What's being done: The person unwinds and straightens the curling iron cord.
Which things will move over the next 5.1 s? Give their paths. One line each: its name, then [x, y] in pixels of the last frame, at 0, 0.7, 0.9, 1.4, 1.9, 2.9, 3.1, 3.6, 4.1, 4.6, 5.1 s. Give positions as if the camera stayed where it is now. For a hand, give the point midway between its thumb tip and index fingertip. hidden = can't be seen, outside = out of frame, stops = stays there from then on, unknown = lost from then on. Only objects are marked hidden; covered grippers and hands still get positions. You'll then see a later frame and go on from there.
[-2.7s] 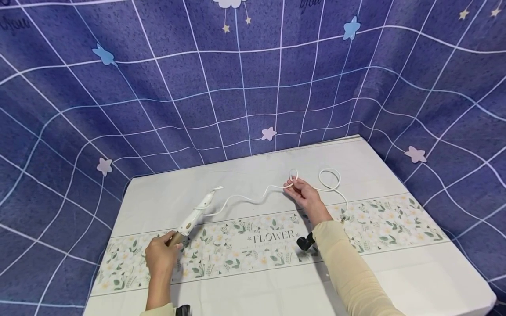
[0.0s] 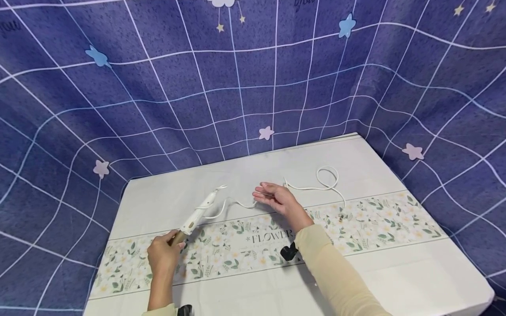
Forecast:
white curling iron with cord: [196, 217] [198, 217] [198, 217] [201, 217] [202, 217] [204, 224] [200, 221] [196, 228] [190, 235] [176, 235] [169, 231]
left hand: [173, 236] [176, 236] [176, 236] [178, 236] [180, 236] [179, 241] [176, 241] [171, 245] [163, 251] [153, 254] [146, 251]
right hand: [257, 184] [239, 194] [235, 195] [224, 202] [222, 203] [248, 177] [254, 176] [262, 169] [270, 165] [269, 167] [260, 175]

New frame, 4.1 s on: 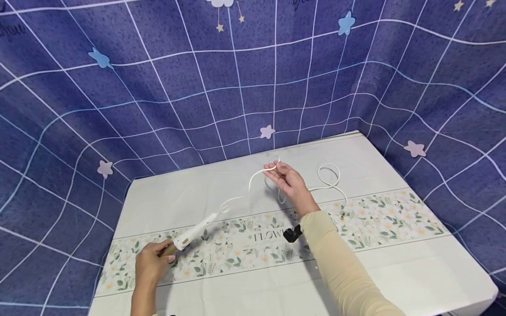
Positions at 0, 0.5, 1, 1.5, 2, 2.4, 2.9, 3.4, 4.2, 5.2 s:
white curling iron with cord: [192, 233] [179, 233] [171, 229] [169, 227] [166, 229] [164, 229] [159, 231] [155, 233] [151, 233] [148, 233]
left hand: [166, 249] [156, 252] [149, 249] [148, 249] [145, 250] [142, 251] [137, 255] [134, 257] [130, 258] [129, 259]
right hand: [271, 163] [270, 166] [261, 174] [256, 180] [264, 176] [277, 174] [294, 174] [307, 173] [327, 175] [346, 181]

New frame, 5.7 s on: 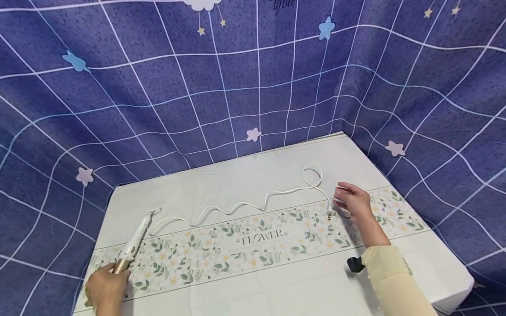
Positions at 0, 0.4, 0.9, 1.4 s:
right hand: [332, 187] [323, 195] [317, 203] [321, 206]

